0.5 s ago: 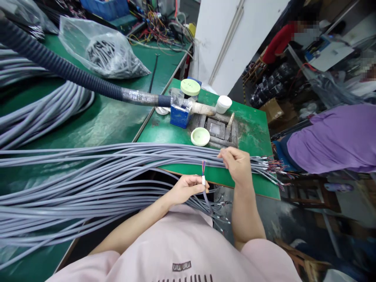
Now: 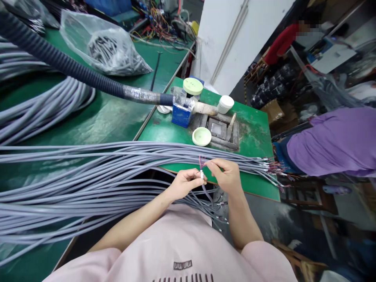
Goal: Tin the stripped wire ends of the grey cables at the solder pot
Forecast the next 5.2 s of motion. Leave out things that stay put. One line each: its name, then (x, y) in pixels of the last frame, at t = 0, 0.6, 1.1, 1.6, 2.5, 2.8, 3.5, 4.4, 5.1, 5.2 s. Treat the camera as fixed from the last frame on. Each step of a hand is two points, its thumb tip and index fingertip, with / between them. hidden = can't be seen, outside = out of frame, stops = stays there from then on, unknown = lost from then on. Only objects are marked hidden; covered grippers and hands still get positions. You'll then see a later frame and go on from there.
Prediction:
grey cable with stripped wire ends: (205, 189) (200, 172) (205, 184) (200, 180) (241, 154) (233, 156) (229, 156) (240, 148) (242, 168) (231, 178)
left hand: (206, 182)/(205, 182) (198, 162)/(199, 167) (207, 176)/(208, 177) (200, 174)/(203, 173) (193, 166)/(195, 159) (193, 167)/(196, 161) (193, 168)/(196, 162) (193, 168)/(196, 162) (195, 162)/(199, 158) (198, 163)/(202, 158)
right hand: (207, 162)/(204, 168) (201, 180)/(191, 178) (202, 156)/(203, 159) (198, 154)/(198, 159) (223, 132)/(219, 128) (213, 133)/(210, 131) (208, 132)/(206, 130) (230, 119)/(228, 118) (228, 154)/(225, 145) (219, 167)/(216, 160)

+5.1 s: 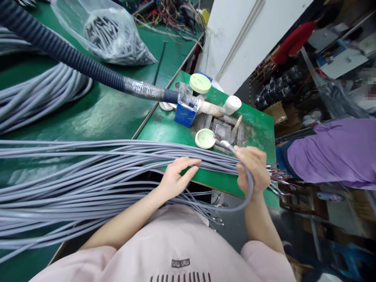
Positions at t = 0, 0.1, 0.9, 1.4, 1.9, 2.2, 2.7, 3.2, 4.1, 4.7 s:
grey cable with stripped wire ends: (250, 182) (238, 191) (211, 194) (209, 197) (210, 196) (210, 197) (210, 196) (210, 196) hidden hidden
left hand: (198, 168)/(202, 163) (201, 170)/(206, 164) (212, 186)/(209, 194) (211, 182)/(206, 194) (209, 182)/(210, 196) (211, 183)/(209, 196) (210, 181)/(211, 192) (210, 181)/(209, 192) (208, 168)/(209, 165) (211, 202)/(213, 197)
right hand: (235, 163)/(233, 154) (225, 176)/(223, 171) (210, 198)/(203, 195) (207, 199)/(201, 198) (208, 198)/(202, 198) (207, 199)/(202, 197) (208, 199)/(201, 197) (207, 198)/(202, 197) (226, 222)/(224, 228) (262, 197)/(251, 192)

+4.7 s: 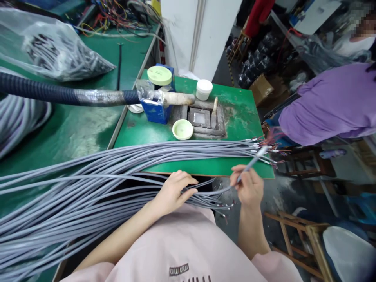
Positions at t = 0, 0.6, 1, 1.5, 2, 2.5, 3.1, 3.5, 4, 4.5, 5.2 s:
grey cable with stripped wire ends: (246, 170) (200, 197) (202, 194) (199, 196) (200, 196) (198, 194) (202, 192) (198, 187) (197, 186) (199, 185) (214, 167)
left hand: (197, 188)/(199, 183) (200, 174)/(194, 181) (191, 166)/(187, 167) (189, 162)/(188, 160) (188, 167)/(188, 165) (189, 164)/(187, 164) (194, 178)/(195, 179) (192, 170)/(191, 173) (189, 165)/(187, 170) (194, 169)/(192, 170) (173, 159)/(174, 157)
right hand: (244, 170)/(234, 169) (195, 184)/(197, 196) (197, 181)/(193, 188) (194, 182)/(191, 190) (195, 182)/(191, 190) (193, 182)/(190, 190) (197, 176)/(196, 187) (198, 170)/(193, 173) (196, 170)/(193, 173) (199, 167)/(198, 172) (193, 135)/(196, 142)

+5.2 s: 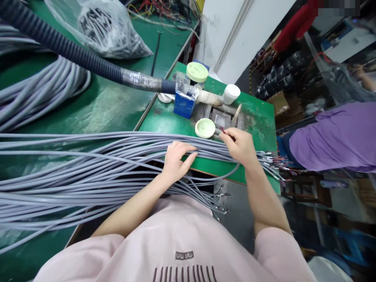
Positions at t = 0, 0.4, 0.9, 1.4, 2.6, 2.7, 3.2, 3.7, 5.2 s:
grey cable with stripped wire ends: (234, 170) (227, 162) (227, 162) (240, 151) (238, 149) (238, 151) (228, 161) (232, 158) (230, 163)
right hand: (220, 135)/(220, 143) (206, 125)/(208, 128) (204, 126)/(207, 128) (230, 116)/(231, 118) (227, 118)/(228, 120) (225, 116)/(226, 120) (206, 125)/(208, 127) (215, 119)/(216, 122) (219, 131)/(220, 138)

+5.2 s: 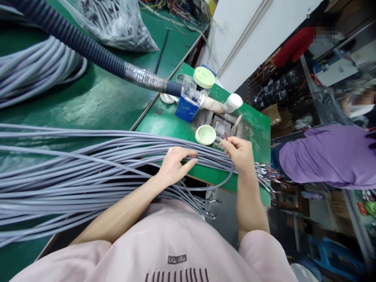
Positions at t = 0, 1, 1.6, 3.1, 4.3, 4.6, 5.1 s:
grey cable with stripped wire ends: (230, 175) (213, 180) (209, 203) (199, 198) (252, 178) (247, 170) (237, 166)
left hand: (197, 161)/(197, 156) (209, 172)/(210, 164) (218, 194)/(213, 199) (203, 186)/(204, 188) (202, 245)/(219, 243) (204, 201)/(212, 196) (200, 188)/(208, 184)
right hand: (222, 140)/(222, 148) (211, 173)/(210, 158) (211, 175)/(209, 181) (209, 170)/(203, 171) (240, 138)/(235, 134) (233, 128)/(227, 127) (220, 124)/(216, 125)

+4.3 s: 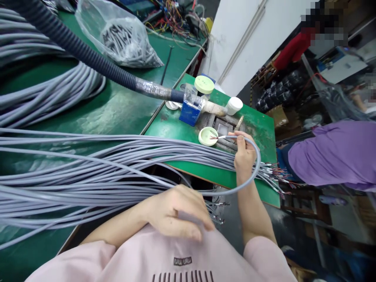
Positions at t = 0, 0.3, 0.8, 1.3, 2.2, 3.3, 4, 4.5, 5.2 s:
grey cable with stripped wire ends: (254, 174) (249, 166) (238, 163) (246, 160) (239, 130) (220, 188) (216, 201) (218, 201) (220, 198)
left hand: (205, 230)/(221, 229) (209, 198)/(216, 193) (205, 187)/(213, 183) (205, 187)/(212, 183) (206, 186)/(212, 183) (223, 177)/(217, 180) (223, 179)/(209, 184) (217, 172)/(211, 174) (214, 173)/(208, 175)
right hand: (240, 136)/(235, 132) (232, 127)/(227, 127) (220, 124)/(217, 126) (228, 120)/(223, 122) (243, 114)/(239, 117) (224, 189)/(218, 181) (211, 188)/(211, 200) (214, 185)/(209, 194) (217, 183)/(211, 190)

